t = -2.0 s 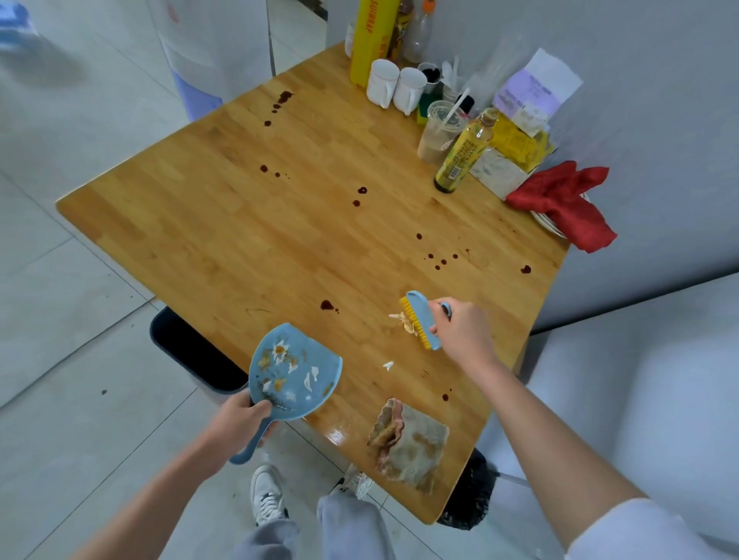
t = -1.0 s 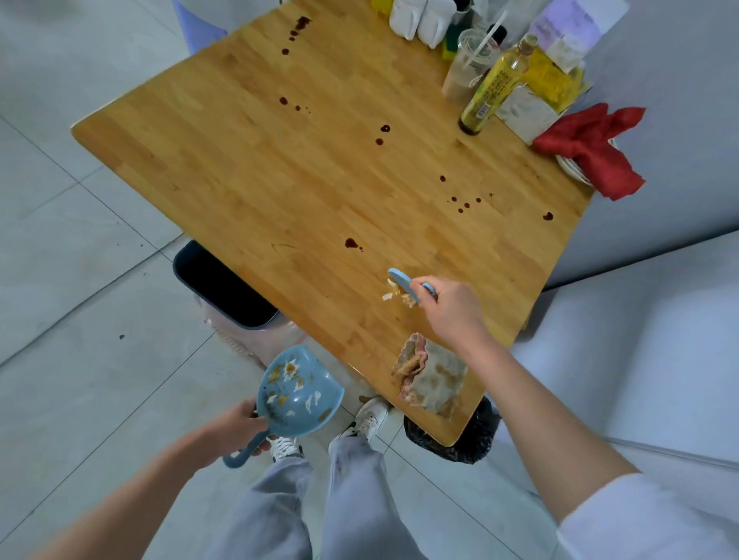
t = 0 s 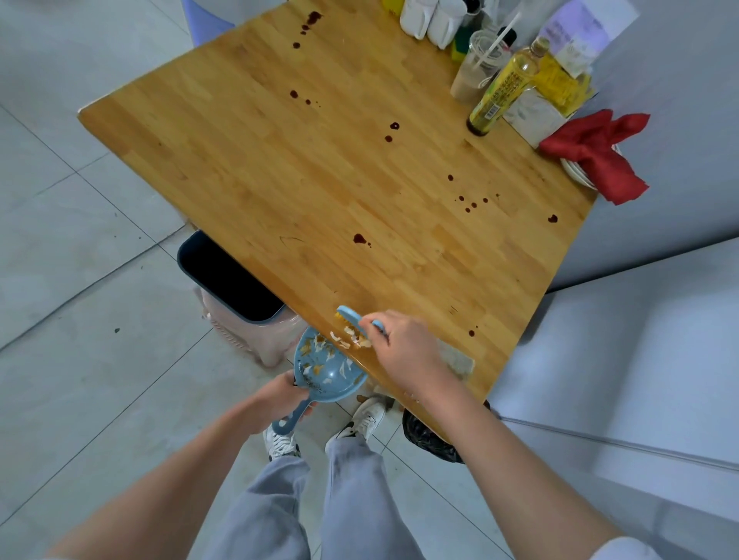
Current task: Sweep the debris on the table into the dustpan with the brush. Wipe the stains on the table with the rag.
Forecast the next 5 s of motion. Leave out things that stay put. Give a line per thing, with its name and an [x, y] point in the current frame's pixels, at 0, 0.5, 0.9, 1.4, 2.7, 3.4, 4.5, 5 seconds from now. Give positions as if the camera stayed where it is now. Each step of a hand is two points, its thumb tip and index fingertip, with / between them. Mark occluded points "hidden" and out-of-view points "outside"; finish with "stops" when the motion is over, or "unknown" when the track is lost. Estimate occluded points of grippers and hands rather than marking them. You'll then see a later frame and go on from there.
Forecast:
blue dustpan: [326, 369] [320, 373] [297, 373] [318, 289] [378, 269] [401, 290] [399, 321] [407, 322]
blue brush with yellow bristles: [357, 322] [338, 349] [353, 323] [352, 266] [388, 273] [403, 286] [402, 317] [408, 318]
stained beige rag: [455, 365] [455, 365] [455, 365] [455, 365] [455, 365] [455, 365] [475, 365] [405, 265]
left hand: [306, 395]/[315, 394] [299, 400]/[309, 399] [272, 410]/[279, 413] [313, 323]/[318, 329] [372, 290]/[377, 299] [392, 315]/[398, 310] [388, 346]/[381, 337] [348, 241]/[367, 256]
right hand: [362, 324]/[358, 327] [348, 338]/[345, 343] [372, 301]/[362, 313] [366, 289]/[359, 263] [419, 283]/[424, 288] [426, 310]/[436, 317] [473, 361]/[479, 373] [410, 277]/[396, 270]

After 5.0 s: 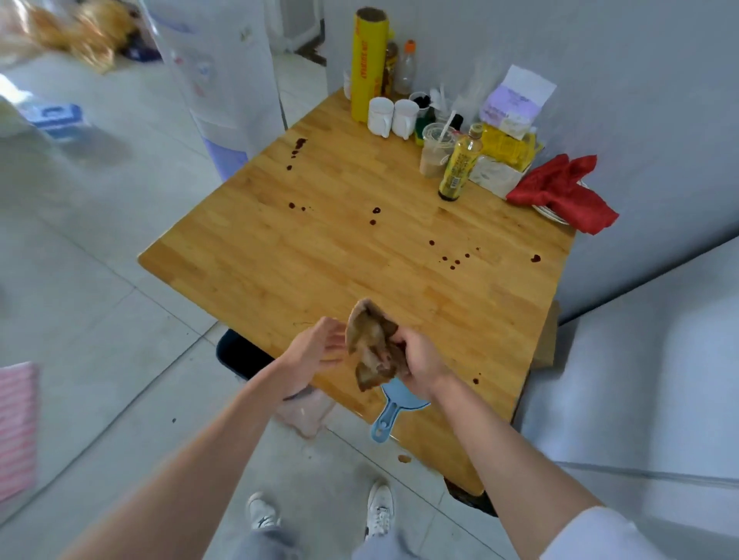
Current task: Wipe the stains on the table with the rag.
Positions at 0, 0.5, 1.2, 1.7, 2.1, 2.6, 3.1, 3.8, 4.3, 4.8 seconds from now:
stained beige rag: [372, 343] [151, 269] [126, 157] [198, 120] [299, 141] [385, 187] [406, 173] [347, 156] [349, 151] [350, 128]
yellow cling film roll: [368, 66] [368, 66] [368, 66] [368, 66] [368, 66] [368, 66] [368, 66] [368, 66] [365, 54] [371, 20]
left hand: [336, 325]/[354, 333] [136, 267]/[152, 266] [96, 125]/[104, 133] [189, 78]/[194, 94] [284, 83]/[284, 95] [330, 117]/[342, 100] [332, 131]/[344, 106] [339, 80]/[340, 67] [351, 39]/[378, 19] outside
right hand: [392, 344]/[376, 342] [129, 230]/[122, 263] [119, 115]/[108, 133] [181, 86]/[191, 98] [292, 116]/[297, 117] [368, 167]/[375, 175] [391, 157]/[399, 160] [340, 141]/[338, 138] [337, 136]/[345, 136] [338, 118]/[344, 112]

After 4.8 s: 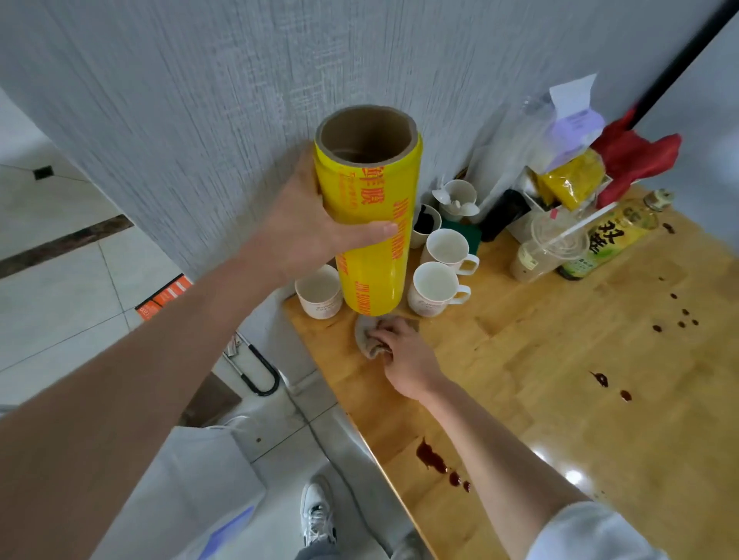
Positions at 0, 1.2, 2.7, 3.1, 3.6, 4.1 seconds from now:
stained beige rag: [373, 335] [431, 329] [526, 314] [542, 321] [556, 341] [516, 374]
yellow cling film roll: [371, 211] [380, 258] stops
left hand: [396, 226]/[354, 151] [409, 278]/[365, 201] [351, 347]/[353, 337] [378, 376]/[412, 346] [377, 374]/[408, 347] [372, 366]/[400, 341]
right hand: [381, 353]/[365, 335] [440, 329]/[425, 313] [522, 331]/[520, 320] [553, 338]/[541, 317] [568, 358]/[556, 338] [529, 389]/[514, 368]

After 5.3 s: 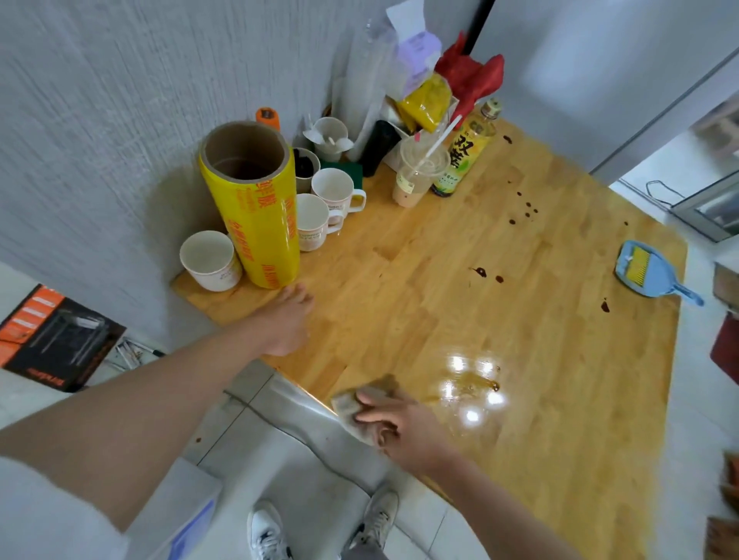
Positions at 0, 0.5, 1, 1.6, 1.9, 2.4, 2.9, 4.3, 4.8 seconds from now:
stained beige rag: [363, 412] [420, 418] [426, 386] [485, 277] [406, 308] [422, 238] [519, 256] [499, 313] [491, 344]
left hand: [309, 324]/[310, 288] [311, 323]/[306, 288] [323, 316]/[310, 297] [361, 283]/[377, 265] [356, 287]/[378, 264] [353, 283]/[358, 251] [357, 288]/[376, 260] [388, 307]/[384, 266] [425, 326]/[421, 289]
right hand: [385, 427]/[356, 417] [439, 432]/[414, 422] [448, 401]/[416, 388] [487, 295]/[481, 280] [418, 317]/[401, 311] [434, 247]/[422, 237] [523, 277]/[517, 262] [505, 337]/[491, 324] [494, 378]/[479, 360]

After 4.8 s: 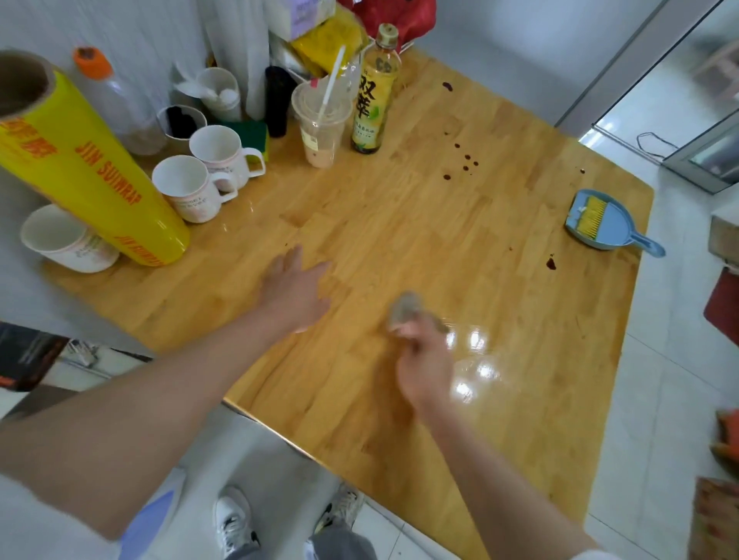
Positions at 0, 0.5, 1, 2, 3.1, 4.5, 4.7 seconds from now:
stained beige rag: [405, 312] [343, 377] [370, 402] [377, 465] [546, 488] [603, 360] [511, 393]
left hand: [330, 297]/[328, 257] [332, 308]/[341, 272] [354, 350]/[356, 310] [358, 361]/[356, 310] [416, 416]/[413, 361] [477, 378]/[454, 307] [475, 377]/[451, 305]
right hand: [410, 348]/[392, 330] [363, 394]/[338, 388] [383, 432]/[358, 424] [404, 481]/[375, 475] [561, 509]/[540, 490] [616, 386]/[601, 366] [529, 419]/[503, 405]

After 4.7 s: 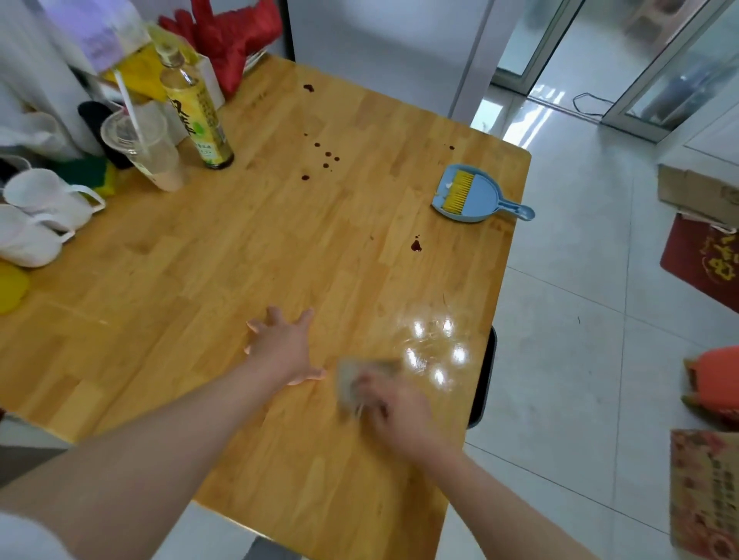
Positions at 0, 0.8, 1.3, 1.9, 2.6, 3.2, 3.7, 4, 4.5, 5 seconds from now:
stained beige rag: [360, 382] [461, 286] [436, 271] [305, 310] [363, 229] [245, 232] [180, 283] [190, 206] [185, 220] [145, 248]
clear plastic cup with straw: [146, 149] [146, 149] [146, 149] [146, 149] [146, 149] [146, 149] [146, 149] [146, 149] [149, 144] [84, 115]
left hand: [328, 372]/[305, 304] [276, 305]/[258, 246] [284, 306]/[263, 244] [284, 307]/[262, 246] [208, 285]/[197, 225] [207, 284]/[197, 224] [140, 251]/[151, 230] [119, 158]/[89, 138] [151, 138]/[91, 68] [81, 107]/[33, 50]
right hand: [378, 406]/[352, 396] [455, 314]/[447, 291] [427, 293]/[429, 273] [325, 322]/[299, 314] [358, 255]/[358, 235] [253, 251]/[236, 240] [196, 284]/[179, 287] [194, 221]/[179, 209] [192, 233]/[173, 218] [162, 249]/[140, 254]

